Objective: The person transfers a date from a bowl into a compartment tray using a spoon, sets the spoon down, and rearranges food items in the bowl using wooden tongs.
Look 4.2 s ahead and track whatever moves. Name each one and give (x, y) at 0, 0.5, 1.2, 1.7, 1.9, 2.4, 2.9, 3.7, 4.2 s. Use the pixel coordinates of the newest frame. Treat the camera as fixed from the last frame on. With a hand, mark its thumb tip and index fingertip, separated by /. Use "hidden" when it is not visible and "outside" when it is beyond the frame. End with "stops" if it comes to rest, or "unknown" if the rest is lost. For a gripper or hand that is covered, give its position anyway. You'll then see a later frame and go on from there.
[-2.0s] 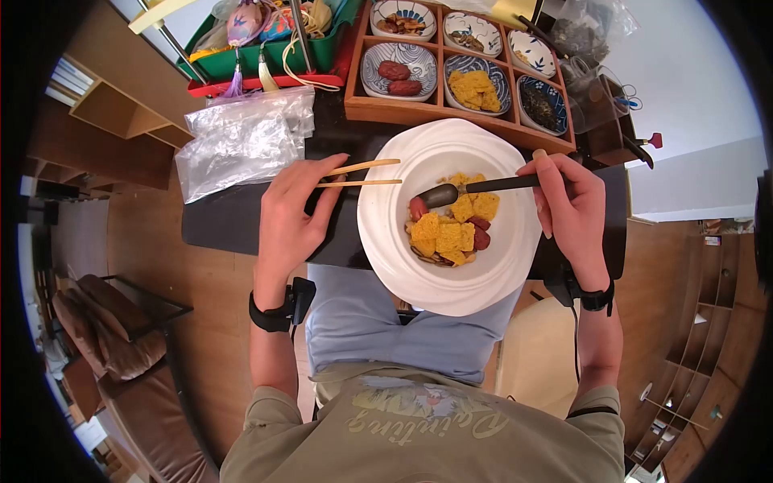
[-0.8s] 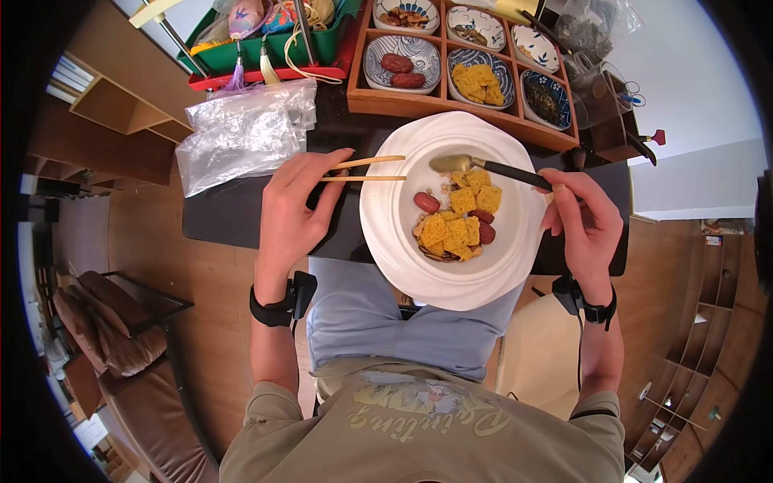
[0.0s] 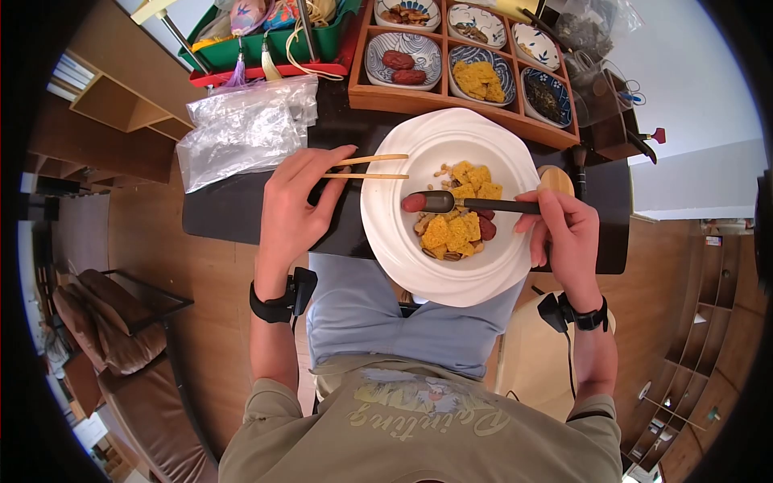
black-handled metal spoon: (483, 204) (496, 182) (479, 52) (547, 212) (526, 228) (509, 237) (536, 209) (495, 51) (546, 201)
red date: (414, 203) (435, 172) (422, 64) stops
large red date: (486, 229) (486, 229) (486, 229) (486, 229) (469, 244) (450, 244) (485, 202) (417, 76) (417, 76)
right hand: (544, 191)/(517, 199) (565, 172)/(536, 182) (538, 87)/(526, 67) (604, 206)/(592, 207) (585, 218)/(572, 223) (560, 219)/(541, 226) (598, 199)/(572, 205) (545, 80)/(534, 63) (604, 205)/(592, 204)

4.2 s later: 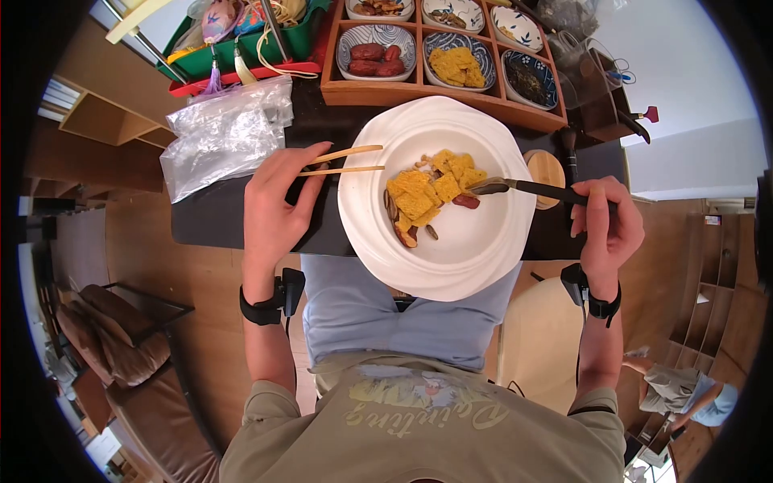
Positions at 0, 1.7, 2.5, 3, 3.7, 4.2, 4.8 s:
black-handled metal spoon: (531, 187) (504, 222) (569, 119) (557, 136) stops
wooden tongs: (327, 164) hidden (326, 166) (324, 166) (317, 164) (297, 195) (563, 173)
red date: (466, 202) (464, 220) stops
right hand: (594, 188)/(582, 187) (545, 237)/(551, 224) (600, 167)/(601, 144) (559, 184)/(574, 161) (562, 174)/(575, 174) (440, 263)/(456, 200) (608, 210)/(614, 184)

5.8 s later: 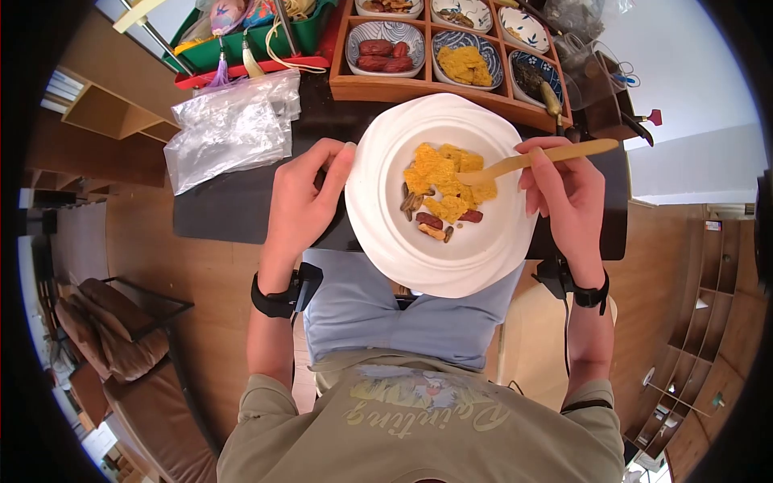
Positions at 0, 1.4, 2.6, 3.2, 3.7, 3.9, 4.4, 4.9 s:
wooden tongs: (534, 159) (552, 49) (538, 157) (527, 163) (514, 161) (516, 165) (483, 228) (473, 228)
yellow square cracker: (442, 174) (481, 44) (467, 57) hidden hidden hidden hidden hidden
yellow square cracker: hidden hidden (442, 170) (442, 170) (427, 182) (426, 184) (421, 179) (436, 159)
right hand: (533, 158)/(520, 152) (561, 44)/(543, 38) (536, 162)/(519, 145) (523, 170)/(513, 153) (515, 163)/(498, 154) (516, 167)/(498, 156) (482, 244)/(468, 209) (473, 247)/(464, 210)

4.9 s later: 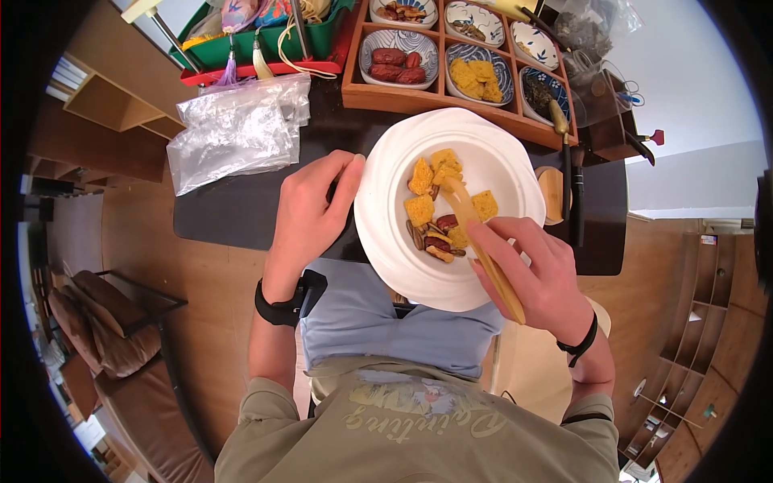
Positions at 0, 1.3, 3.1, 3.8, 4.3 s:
wooden tongs: (481, 245) (511, 208) (513, 196) (549, 78) (503, 205)
yellow square cracker: hidden (437, 205) (446, 201) (471, 73) (471, 76)
right hand: (479, 263)/(474, 228) (518, 211)/(498, 201) (520, 192)/(503, 189) (561, 76)/(545, 69) (508, 215)/(496, 194)

